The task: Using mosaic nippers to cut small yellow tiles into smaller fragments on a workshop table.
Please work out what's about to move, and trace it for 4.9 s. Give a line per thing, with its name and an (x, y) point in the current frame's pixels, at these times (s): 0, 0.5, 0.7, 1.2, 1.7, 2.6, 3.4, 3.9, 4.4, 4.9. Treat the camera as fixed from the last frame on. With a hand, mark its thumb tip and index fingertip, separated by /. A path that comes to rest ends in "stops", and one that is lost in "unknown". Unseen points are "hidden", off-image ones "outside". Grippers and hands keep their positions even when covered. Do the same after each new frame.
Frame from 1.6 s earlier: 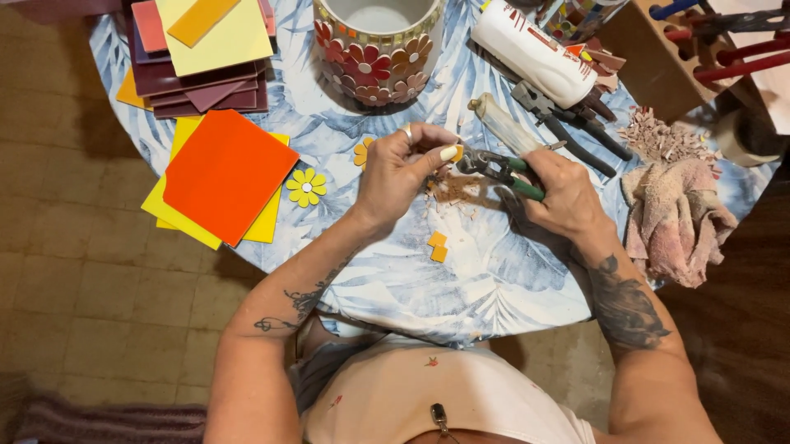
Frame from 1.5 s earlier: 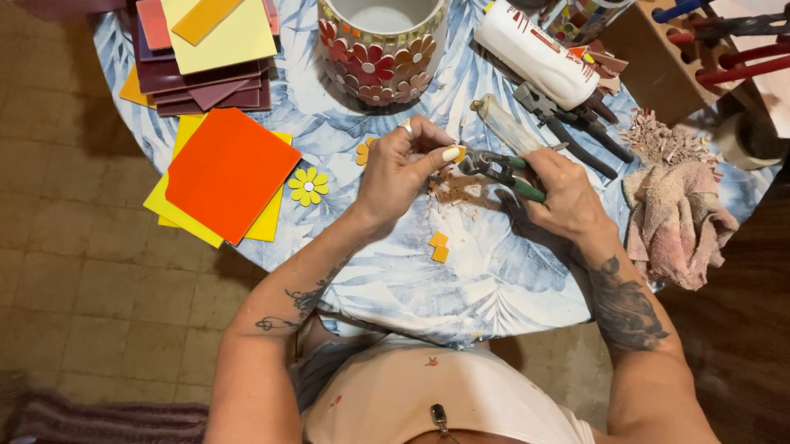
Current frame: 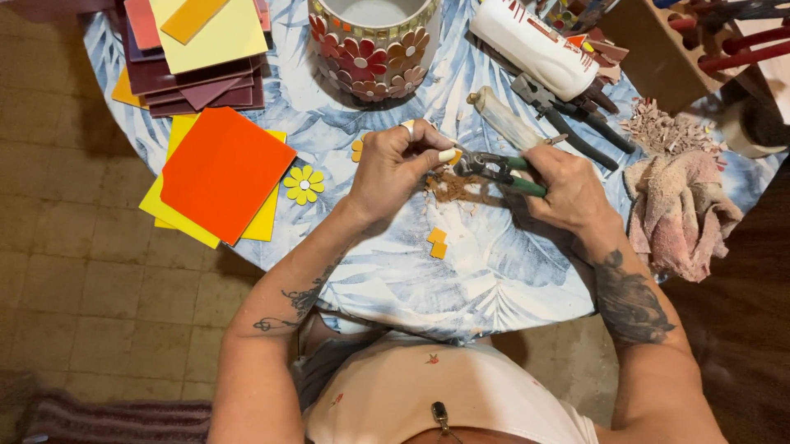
small yellow-orange tile piece: (454, 157) (450, 159) (449, 160) (451, 162) (445, 171) (453, 151) stops
left hand: (452, 153)/(454, 144) (446, 154)/(452, 147) (445, 154)/(454, 147) (444, 157)/(452, 150) (436, 160)/(448, 157) (445, 146)/(439, 164) (445, 150)/(442, 168) (443, 151)/(443, 170) (451, 154)/(443, 170) (446, 157)/(444, 167)

